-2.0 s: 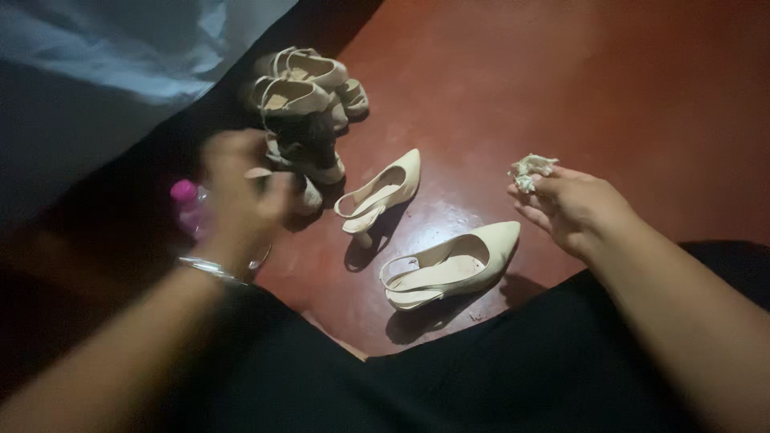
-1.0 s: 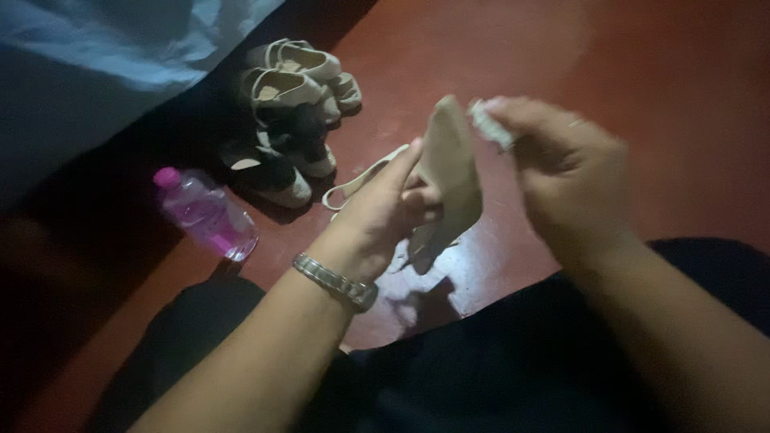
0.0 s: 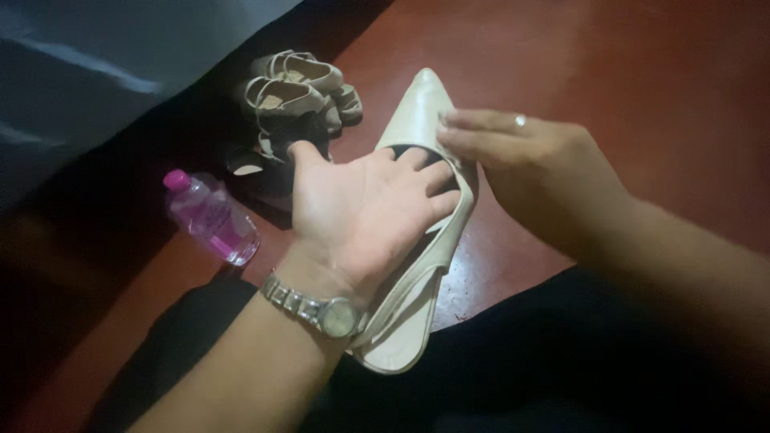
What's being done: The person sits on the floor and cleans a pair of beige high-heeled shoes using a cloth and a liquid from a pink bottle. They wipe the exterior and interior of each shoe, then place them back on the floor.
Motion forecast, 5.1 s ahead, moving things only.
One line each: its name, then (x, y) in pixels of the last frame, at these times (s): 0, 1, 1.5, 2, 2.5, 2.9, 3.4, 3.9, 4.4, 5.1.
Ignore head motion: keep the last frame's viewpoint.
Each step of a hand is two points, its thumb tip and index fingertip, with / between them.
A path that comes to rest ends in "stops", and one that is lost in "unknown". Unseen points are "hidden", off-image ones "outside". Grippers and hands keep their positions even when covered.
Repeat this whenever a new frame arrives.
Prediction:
beige slingback high-heeled shoe: (427, 223) (415, 240) (413, 250) (396, 245) (411, 246) (414, 261) (408, 249) (399, 243) (397, 245) (397, 252)
small crumpled white cloth: (445, 125) (435, 158) (436, 151) (439, 146) (410, 119) (423, 163) (431, 174) (413, 163) (420, 162) (420, 180)
left hand: (289, 118)/(444, 115) (277, 155)/(422, 157) (273, 155)/(439, 155) (251, 155)/(419, 152) (273, 170)/(416, 163) (286, 178)/(414, 178) (268, 164)/(422, 166) (282, 162)/(412, 164) (285, 169)/(416, 172) (287, 162)/(416, 173)
right hand: (469, 147)/(441, 133) (463, 173)/(438, 164) (458, 184)/(444, 174) (465, 165)/(439, 169) (440, 128)/(418, 118) (446, 187)/(421, 181) (439, 180)/(427, 156) (432, 189)/(411, 136) (450, 167)/(422, 151) (445, 191)/(422, 173)

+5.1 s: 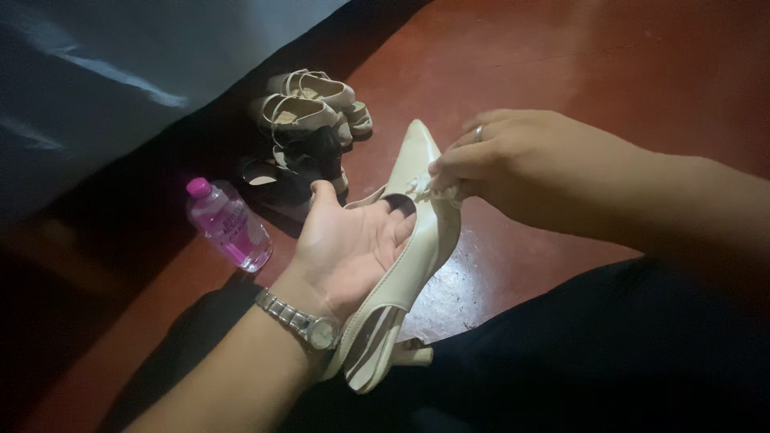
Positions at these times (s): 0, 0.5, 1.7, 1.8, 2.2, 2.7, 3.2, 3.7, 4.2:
beige slingback high-heeled shoe: (411, 255) (407, 259) (416, 254) (411, 246) (433, 266) (434, 270) (420, 265) stops
small crumpled white cloth: (433, 188) (435, 203) (441, 174) (441, 216) (431, 149) (437, 144) (443, 172) (447, 162) (444, 179)
left hand: (308, 171)/(428, 182) (302, 166)/(425, 181) (299, 139)/(445, 138) (292, 142)/(432, 156) (317, 144)/(460, 159) (313, 162)/(449, 161) (309, 156)/(445, 167) (307, 152)/(442, 163) (312, 156)/(444, 168)
right hand: (457, 198)/(435, 181) (445, 206)/(427, 200) (452, 190)/(439, 186) (451, 214)/(434, 210) (454, 161)/(437, 143) (455, 156)/(444, 135) (469, 188)/(428, 150) (462, 185)/(433, 138) (468, 207)/(434, 162)

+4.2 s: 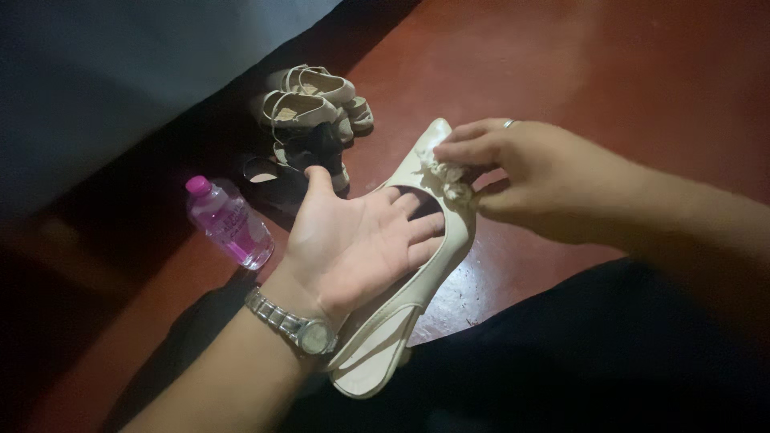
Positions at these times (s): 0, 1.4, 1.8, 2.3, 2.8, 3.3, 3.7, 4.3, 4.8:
beige slingback high-heeled shoe: (421, 262) (425, 249) (418, 235) (394, 229) (402, 231) (413, 243) (437, 248) (417, 291) (410, 301)
small crumpled white cloth: (443, 174) (439, 145) (455, 178) (410, 178) (415, 194) (426, 154) (422, 119) (438, 247) (430, 253)
left hand: (308, 153)/(443, 162) (322, 131)/(452, 150) (298, 115)/(445, 139) (263, 123)/(418, 131) (270, 124)/(427, 141) (293, 147)/(429, 155) (335, 143)/(456, 166) (381, 219)/(432, 240) (420, 250)/(429, 265)
right hand: (467, 203)/(432, 157) (446, 160)/(438, 150) (480, 182)/(450, 173) (430, 178)/(414, 178) (435, 201)/(422, 204) (442, 168)/(420, 167) (436, 125)/(413, 108) (445, 245)/(437, 240) (431, 267)/(429, 260)

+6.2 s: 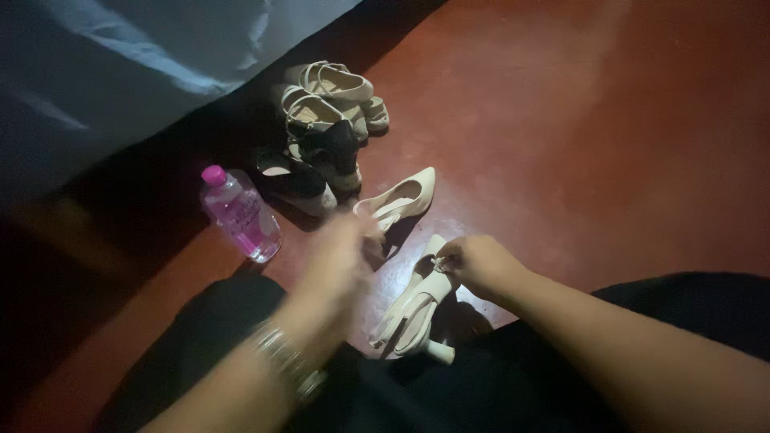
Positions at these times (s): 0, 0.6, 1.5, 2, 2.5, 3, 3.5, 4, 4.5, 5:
beige slingback high-heeled shoe: (415, 303) (430, 294) (466, 220) (459, 220) (433, 200) (433, 233) (428, 208) (439, 206) (412, 163) (418, 196)
small crumpled white cloth: (440, 262) (444, 274) (490, 116) (473, 100) (442, 142) (431, 198) (419, 113) (441, 104) (423, 147) (421, 152)
left hand: (372, 232)/(383, 247) (404, 227)/(444, 245) (379, 130)/(480, 134) (383, 132)/(480, 143) (399, 123)/(439, 123) (399, 158)/(442, 168) (405, 146)/(424, 138) (400, 140)/(431, 133) (373, 110)/(396, 115) (379, 118)/(425, 120)
right hand: (442, 268)/(441, 259) (450, 279)/(440, 272) (503, 125)/(495, 107) (471, 120)/(473, 98) (459, 158)/(455, 139) (447, 207)/(432, 195) (424, 126)/(423, 106) (453, 126)/(442, 98) (448, 150)/(434, 138) (430, 151)/(426, 141)

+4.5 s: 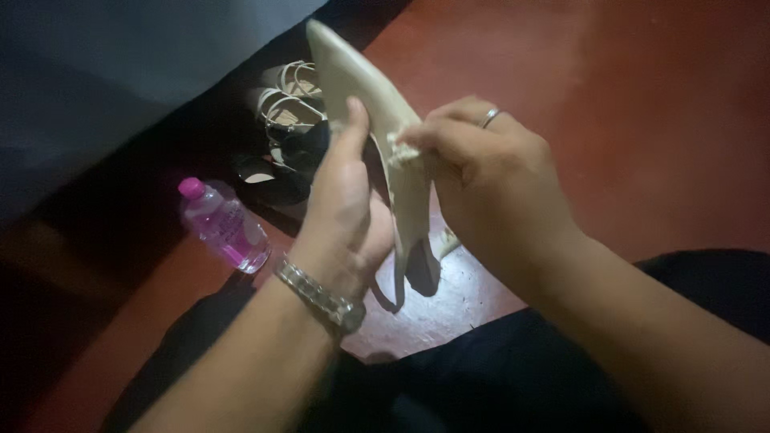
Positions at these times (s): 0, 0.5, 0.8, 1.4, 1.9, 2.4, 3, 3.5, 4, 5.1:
beige slingback high-heeled shoe: (395, 162) (403, 196) (442, 242) (439, 264) (440, 265) (441, 270) (418, 253) (432, 272) (408, 260) (402, 312)
small crumpled white cloth: (403, 147) (402, 151) (399, 131) (398, 153) (402, 154) (398, 153) (411, 199) (411, 182) (474, 217) (473, 219)
left hand: (349, 110)/(375, 113) (357, 118)/(404, 116) (405, 168)/(444, 167) (408, 197)/(445, 205) (411, 207)/(441, 204) (413, 200)/(444, 199) (383, 183)/(424, 189) (411, 201)/(442, 197) (378, 203)/(409, 201) (210, 200)/(163, 172)
right hand: (429, 148)/(413, 137) (411, 149)/(406, 140) (425, 136)/(404, 121) (423, 169)/(401, 158) (421, 173)/(399, 158) (421, 166)/(401, 159) (426, 212)/(412, 204) (433, 189)/(419, 181) (476, 217)/(460, 217) (481, 218)/(470, 222)

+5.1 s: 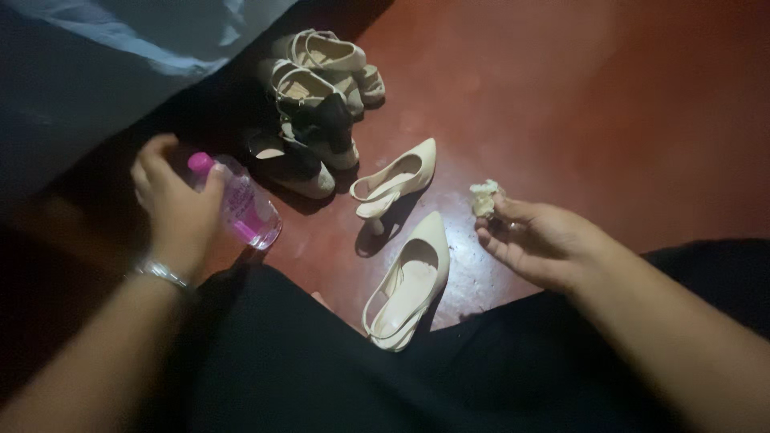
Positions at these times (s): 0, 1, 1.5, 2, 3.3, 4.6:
small crumpled white cloth: (486, 200) (515, 178) (559, 167) (525, 175) (559, 172) (544, 171)
clear pink bottle with pink cap: (238, 202) (427, 191) (554, 244) (547, 260) (543, 244) (542, 251)
left hand: (219, 176)/(172, 146) (387, 124)/(394, 126) (555, 193)/(519, 178) (540, 232)/(500, 217) (554, 195)/(498, 212) (548, 237)/(543, 204)
right hand: (494, 198)/(484, 202) (523, 184)/(511, 179) (559, 165)/(546, 163) (526, 174)/(513, 172) (556, 173)/(549, 168) (545, 175)/(532, 172)

